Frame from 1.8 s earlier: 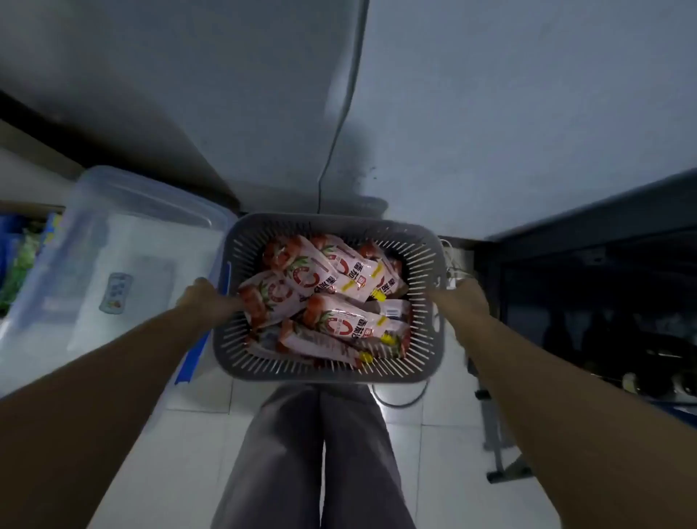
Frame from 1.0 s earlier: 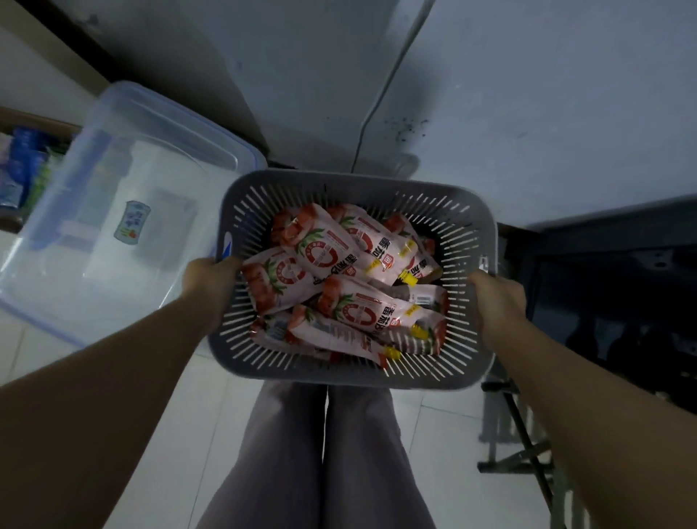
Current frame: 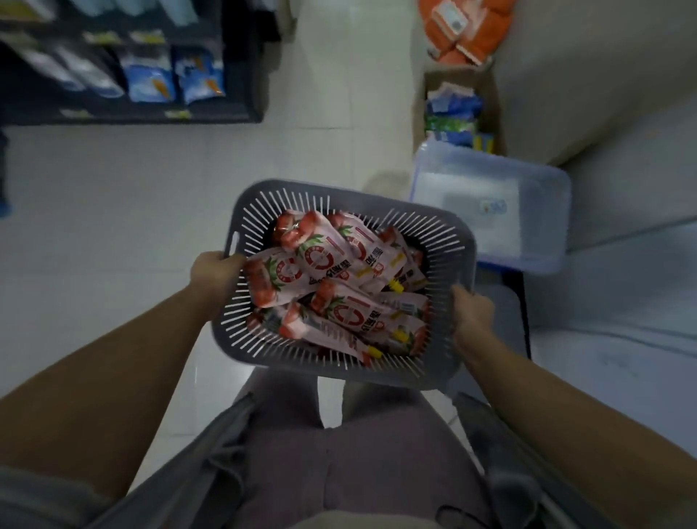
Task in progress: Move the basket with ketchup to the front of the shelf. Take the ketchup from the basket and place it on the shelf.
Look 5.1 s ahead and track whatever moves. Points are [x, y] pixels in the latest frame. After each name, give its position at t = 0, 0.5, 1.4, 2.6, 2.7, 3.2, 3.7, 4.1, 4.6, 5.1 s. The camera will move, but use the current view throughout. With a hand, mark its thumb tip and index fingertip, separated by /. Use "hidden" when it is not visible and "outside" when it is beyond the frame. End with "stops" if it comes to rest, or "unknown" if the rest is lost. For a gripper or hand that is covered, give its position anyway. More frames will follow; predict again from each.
gray slotted plastic basket: [344, 284] outside outside outside outside outside outside stops
pink ketchup pouch with yellow cap: [281, 275] [281, 275] [281, 275] [281, 275] [281, 275] [281, 275] [281, 275] outside outside outside
pink ketchup pouch with yellow cap: [359, 312] [359, 312] [359, 312] [359, 312] [359, 312] [359, 312] [359, 312] outside outside outside
left hand: [247, 259]/[244, 264] outside outside outside outside outside outside outside outside outside
right hand: [448, 286]/[450, 289] [150, 180]/[141, 182] outside outside outside outside outside outside outside outside

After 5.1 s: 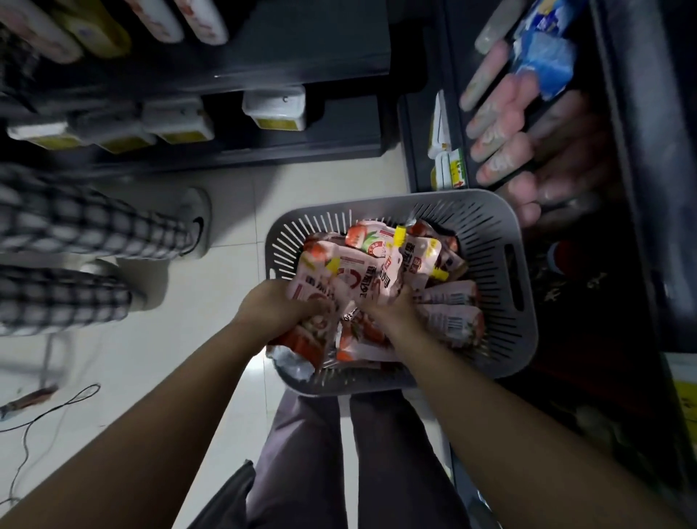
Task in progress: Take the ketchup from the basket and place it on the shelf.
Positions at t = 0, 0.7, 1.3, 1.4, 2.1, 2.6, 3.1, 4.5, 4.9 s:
pink ketchup pouch with yellow cap: [308, 311] [368, 264] hidden hidden hidden hidden hidden hidden hidden
pink ketchup pouch with yellow cap: [365, 278] [447, 266] hidden hidden hidden hidden hidden hidden hidden
left hand: [326, 304]/[316, 300] [375, 284]/[375, 262] unknown
right hand: [359, 292]/[391, 279] [434, 254]/[428, 248] unknown

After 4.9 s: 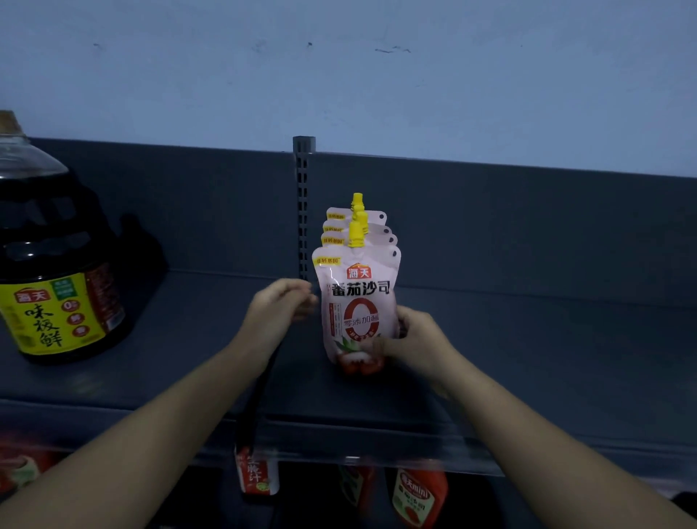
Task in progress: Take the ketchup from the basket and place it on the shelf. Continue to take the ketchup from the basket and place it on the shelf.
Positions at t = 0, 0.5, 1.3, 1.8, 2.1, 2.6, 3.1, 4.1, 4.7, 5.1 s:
pink ketchup pouch with yellow cap: [358, 308] [338, 228] [329, 231] [349, 297] [353, 305] [359, 301] [362, 299] hidden hidden hidden
left hand: [307, 291]/[316, 287] [320, 284]/[315, 221] [341, 297]/[308, 212] [344, 356]/[339, 274] [349, 348]/[334, 278] [360, 343]/[343, 296] [277, 364]/[257, 316] unknown
right hand: [360, 348]/[361, 321] [321, 292]/[347, 210] [362, 290]/[348, 223] [353, 344]/[365, 262] [365, 329]/[366, 294] [365, 331]/[367, 312] [371, 324]/[382, 317] outside outside outside

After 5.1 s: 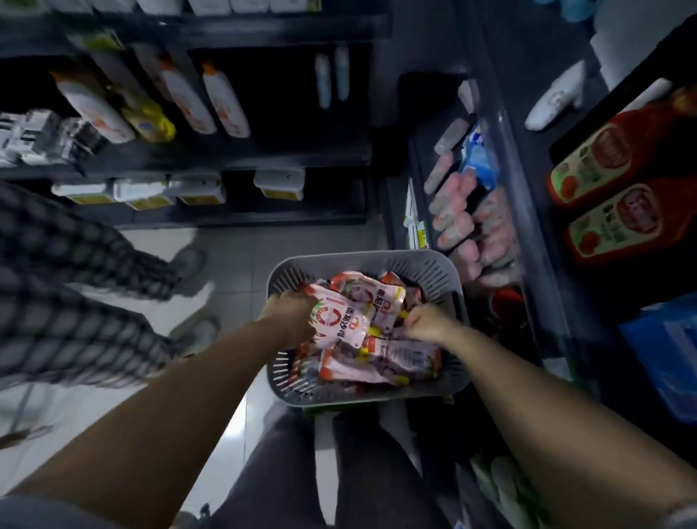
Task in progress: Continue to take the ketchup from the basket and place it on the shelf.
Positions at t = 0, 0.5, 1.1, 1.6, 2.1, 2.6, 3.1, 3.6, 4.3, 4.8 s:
pink ketchup pouch with yellow cap: [338, 319] [340, 317] [328, 315] [327, 320] [347, 286] [342, 194] [272, 181] hidden hidden hidden
pink ketchup pouch with yellow cap: [370, 298] [370, 298] [390, 288] [404, 320] [411, 282] [432, 212] [648, 356] hidden hidden hidden
left hand: [313, 323]/[314, 305] [325, 314]/[331, 274] [319, 317]/[328, 299] [323, 324]/[322, 321] [341, 315]/[353, 306] [374, 223]/[374, 201] [373, 253]/[409, 175] unknown
right hand: [403, 331]/[405, 336] [387, 322]/[387, 323] [412, 286]/[409, 290] [391, 321]/[405, 319] [413, 284]/[403, 281] [421, 222]/[416, 193] [642, 288]/[664, 228] unknown

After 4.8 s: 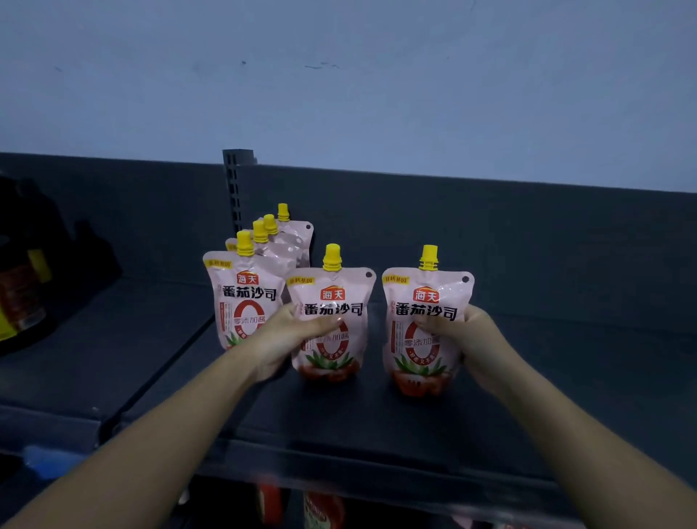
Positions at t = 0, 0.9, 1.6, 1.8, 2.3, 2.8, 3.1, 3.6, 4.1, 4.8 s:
pink ketchup pouch with yellow cap: [330, 324] [369, 287] [371, 268] stops
pink ketchup pouch with yellow cap: [424, 330] [442, 294] [457, 280] [456, 279] [459, 278] stops
left hand: [341, 322]/[345, 304] [371, 305]/[366, 283] [365, 272]/[366, 260] [366, 275]/[362, 264] [363, 290]/[345, 285] [374, 308]/[349, 297] [319, 356]/[322, 359] outside unknown
right hand: [414, 321]/[415, 308] [441, 311]/[440, 291] [458, 293]/[460, 277] [458, 294]/[462, 280] [454, 311]/[476, 298] [396, 319]/[393, 326] [340, 326]/[337, 336] outside outside outside

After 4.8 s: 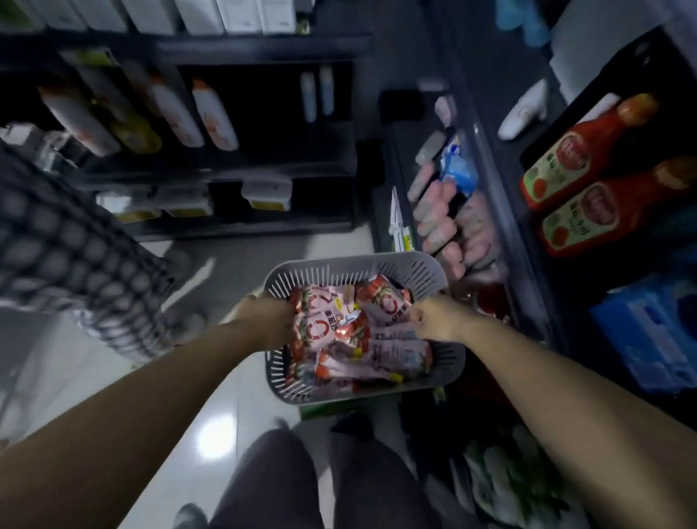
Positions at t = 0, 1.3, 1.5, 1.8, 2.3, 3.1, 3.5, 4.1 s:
pink ketchup pouch with yellow cap: [322, 329] [322, 332] [323, 335] [321, 328] [347, 298] [574, 189] hidden hidden
pink ketchup pouch with yellow cap: [354, 368] [368, 307] [374, 306] [384, 321] [409, 301] hidden hidden hidden
left hand: [294, 326]/[292, 318] [328, 339]/[325, 315] [327, 335]/[323, 321] [327, 325]/[321, 321] [340, 323]/[353, 303] [584, 280]/[671, 226] unknown
right hand: [416, 329]/[418, 329] [364, 308]/[366, 313] [366, 298]/[373, 307] [385, 314]/[383, 311] [405, 300]/[396, 294] outside unknown

